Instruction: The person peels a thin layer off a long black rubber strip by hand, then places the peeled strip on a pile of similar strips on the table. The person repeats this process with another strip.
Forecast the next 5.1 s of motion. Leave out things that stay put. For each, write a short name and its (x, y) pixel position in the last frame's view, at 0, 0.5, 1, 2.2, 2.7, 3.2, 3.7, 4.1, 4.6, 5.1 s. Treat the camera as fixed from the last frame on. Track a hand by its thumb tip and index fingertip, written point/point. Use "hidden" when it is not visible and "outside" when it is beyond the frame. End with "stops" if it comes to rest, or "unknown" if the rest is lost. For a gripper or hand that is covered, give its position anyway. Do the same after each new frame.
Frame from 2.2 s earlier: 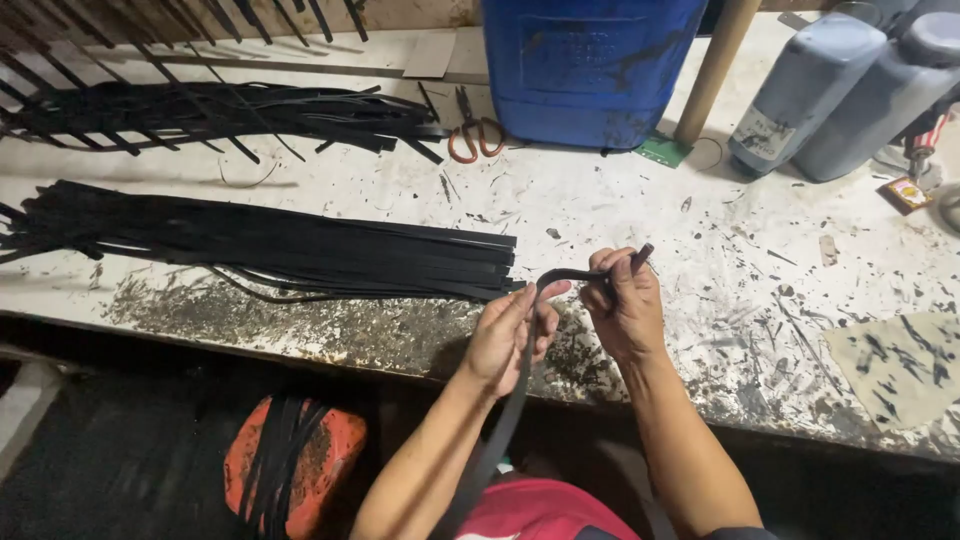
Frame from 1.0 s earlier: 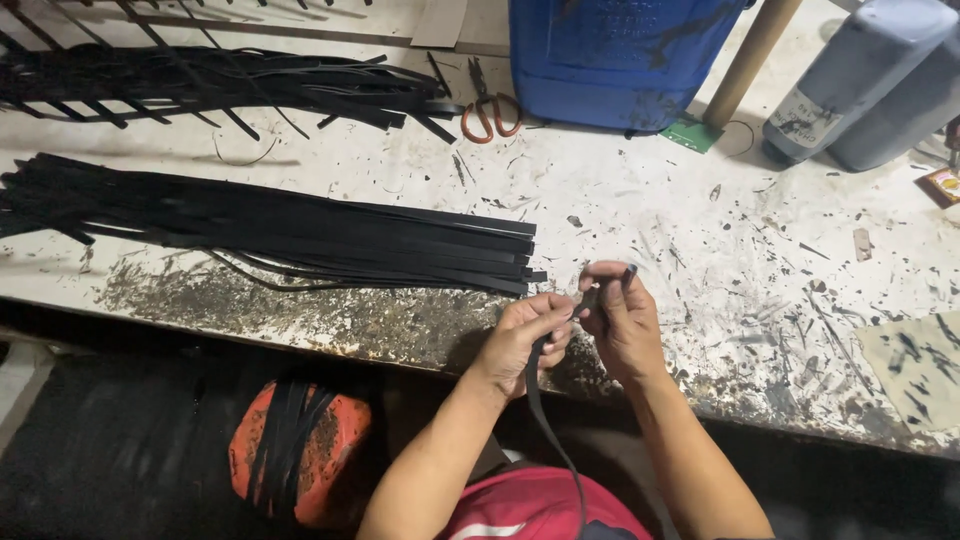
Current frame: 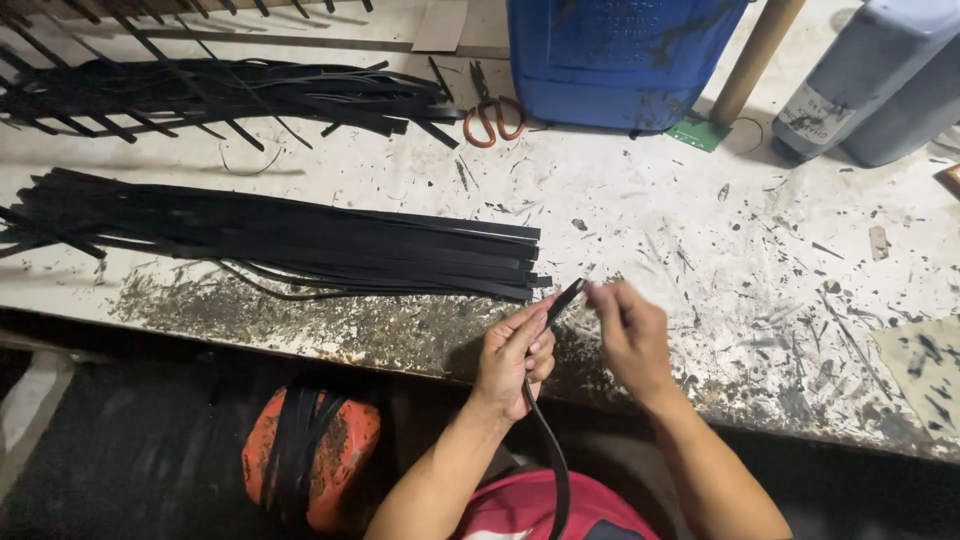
right hand: (592, 289)/(581, 310) (579, 286)/(575, 303) (592, 284)/(584, 302) (593, 265)/(596, 284) (588, 266)/(573, 270) (545, 335)/(533, 321) (570, 312)/(557, 308) (563, 334)/(548, 328) (569, 294)/(560, 289) (559, 316)/(544, 302)

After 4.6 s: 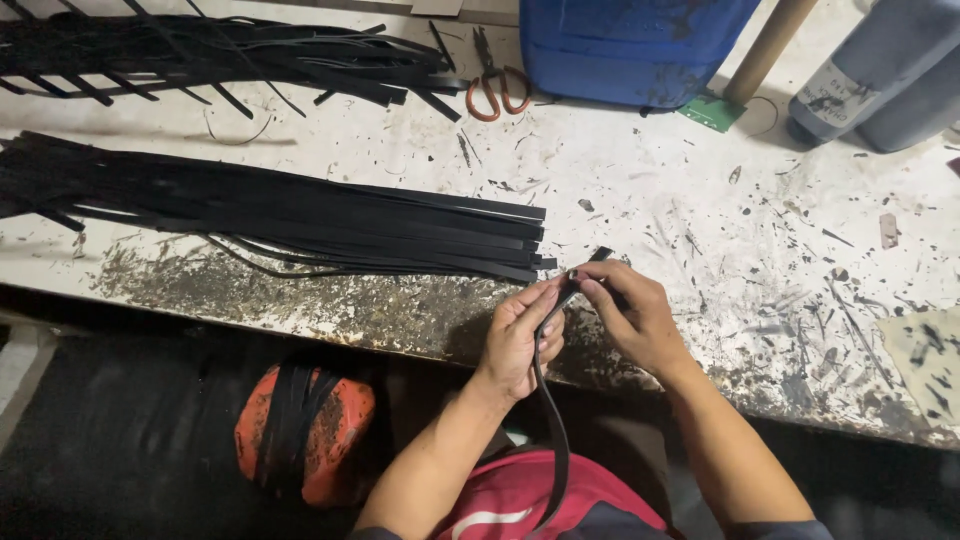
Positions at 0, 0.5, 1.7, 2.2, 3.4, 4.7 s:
right hand: (581, 282)/(571, 275) (570, 303)/(555, 289) (586, 278)/(573, 262) (572, 305)/(553, 292) (581, 277)/(571, 267) (573, 293)/(562, 276)

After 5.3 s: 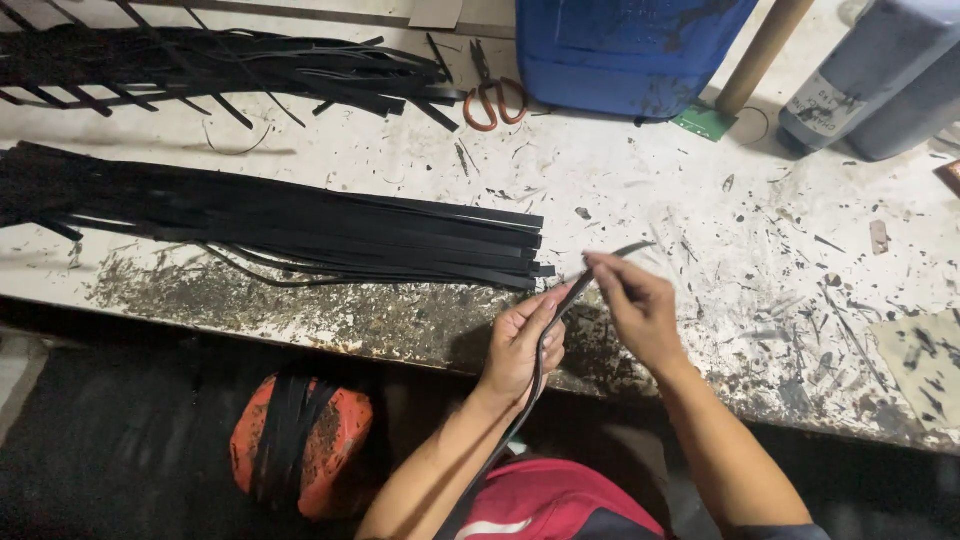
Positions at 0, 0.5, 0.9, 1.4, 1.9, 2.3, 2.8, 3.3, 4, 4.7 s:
long black rubber strip: (537, 382) (536, 380) (536, 376) (538, 351) (543, 359) (542, 359) (542, 358) (542, 355) (544, 350) (548, 339)
right hand: (596, 270)/(583, 260) (570, 306)/(554, 289) (548, 340)/(532, 323) (603, 244)/(593, 241) (615, 257)/(608, 235) (587, 287)/(576, 272) (593, 278)/(585, 267) (576, 298)/(566, 280) (596, 278)/(588, 263) (569, 329)/(554, 314)

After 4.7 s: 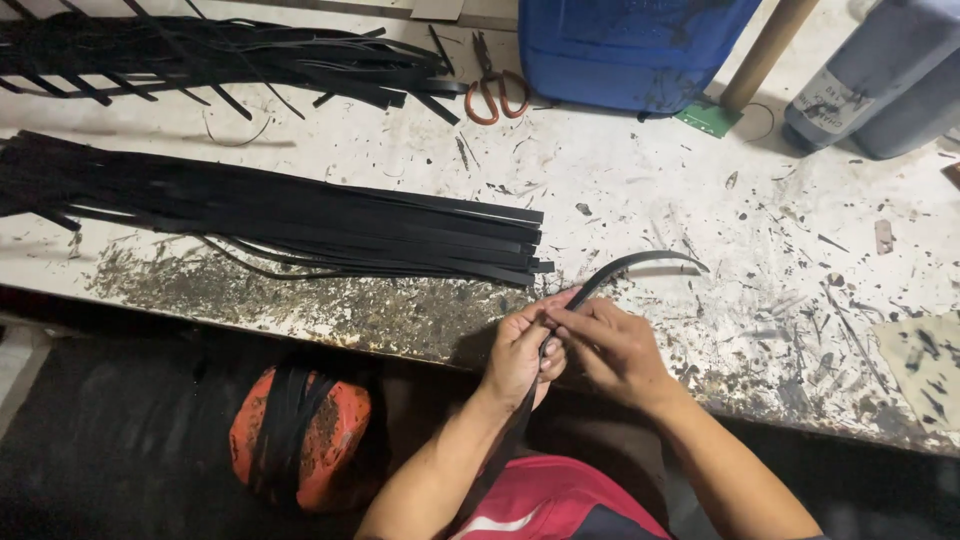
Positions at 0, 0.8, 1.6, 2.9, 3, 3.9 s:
long black rubber strip: (546, 339) (556, 333) (566, 319) (578, 311) (579, 307) (587, 294)
right hand: (567, 330)/(552, 314) (600, 285)/(591, 274) (584, 288)/(573, 279) (616, 261)/(607, 250) (605, 275)/(596, 265) (566, 323)/(550, 311)

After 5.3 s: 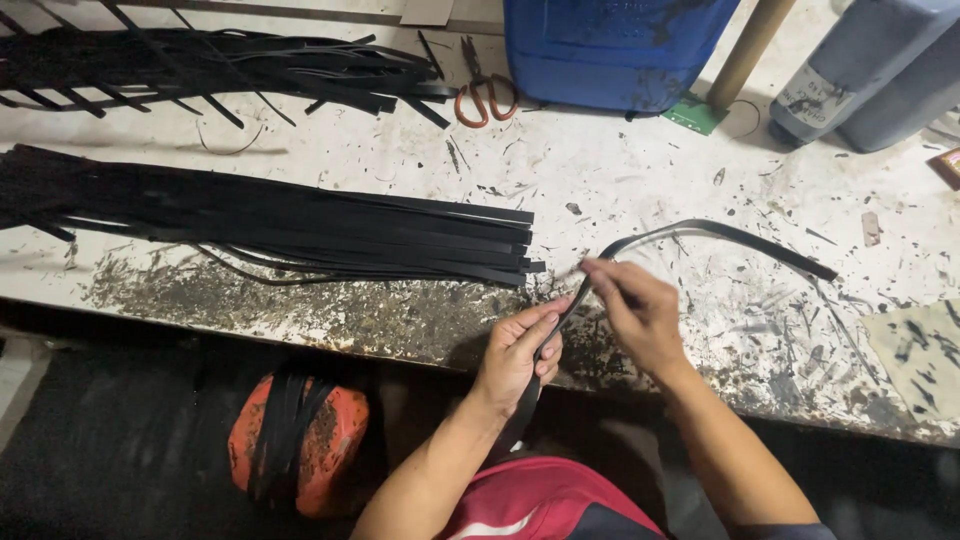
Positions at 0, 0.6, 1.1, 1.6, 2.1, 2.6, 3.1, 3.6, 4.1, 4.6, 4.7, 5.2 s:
long black rubber strip: (579, 295) (580, 292) (579, 288) (603, 261) (604, 271) (597, 264) (609, 238) (606, 256) (606, 237) (624, 239) (626, 250) (643, 258)
right hand: (593, 278)/(581, 267) (583, 282)/(572, 273) (579, 282)/(567, 273) (613, 251)/(602, 243) (572, 301)/(563, 297) (548, 313)/(539, 306) (596, 254)/(585, 247) (553, 316)/(545, 302) (556, 297)/(546, 294) (586, 269)/(575, 266) (538, 327)/(529, 321) (590, 280)/(578, 277)

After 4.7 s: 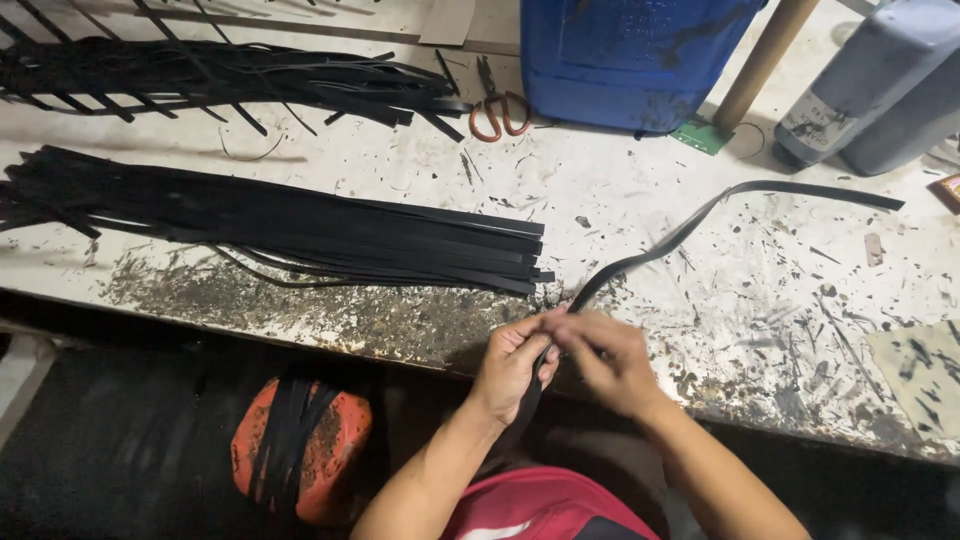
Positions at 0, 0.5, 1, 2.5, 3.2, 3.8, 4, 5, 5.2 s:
long black rubber strip: (636, 260) (652, 268) (647, 257) (633, 230) (617, 223) (616, 212) (627, 210) (591, 207) (586, 203)
left hand: (552, 331)/(566, 311) (559, 328)/(570, 309) (562, 320)/(573, 301) (547, 338)/(560, 318) (543, 321)/(554, 304) (549, 305)/(562, 284) (547, 312)/(558, 292) (539, 318)/(548, 297) (544, 322)/(554, 303)
right hand: (549, 332)/(541, 326) (601, 288)/(589, 285) (594, 306)/(586, 285) (626, 260)/(615, 247) (582, 284)/(572, 273) (577, 281)/(570, 267) (597, 264)/(588, 248) (545, 322)/(540, 305) (588, 261)/(581, 247)

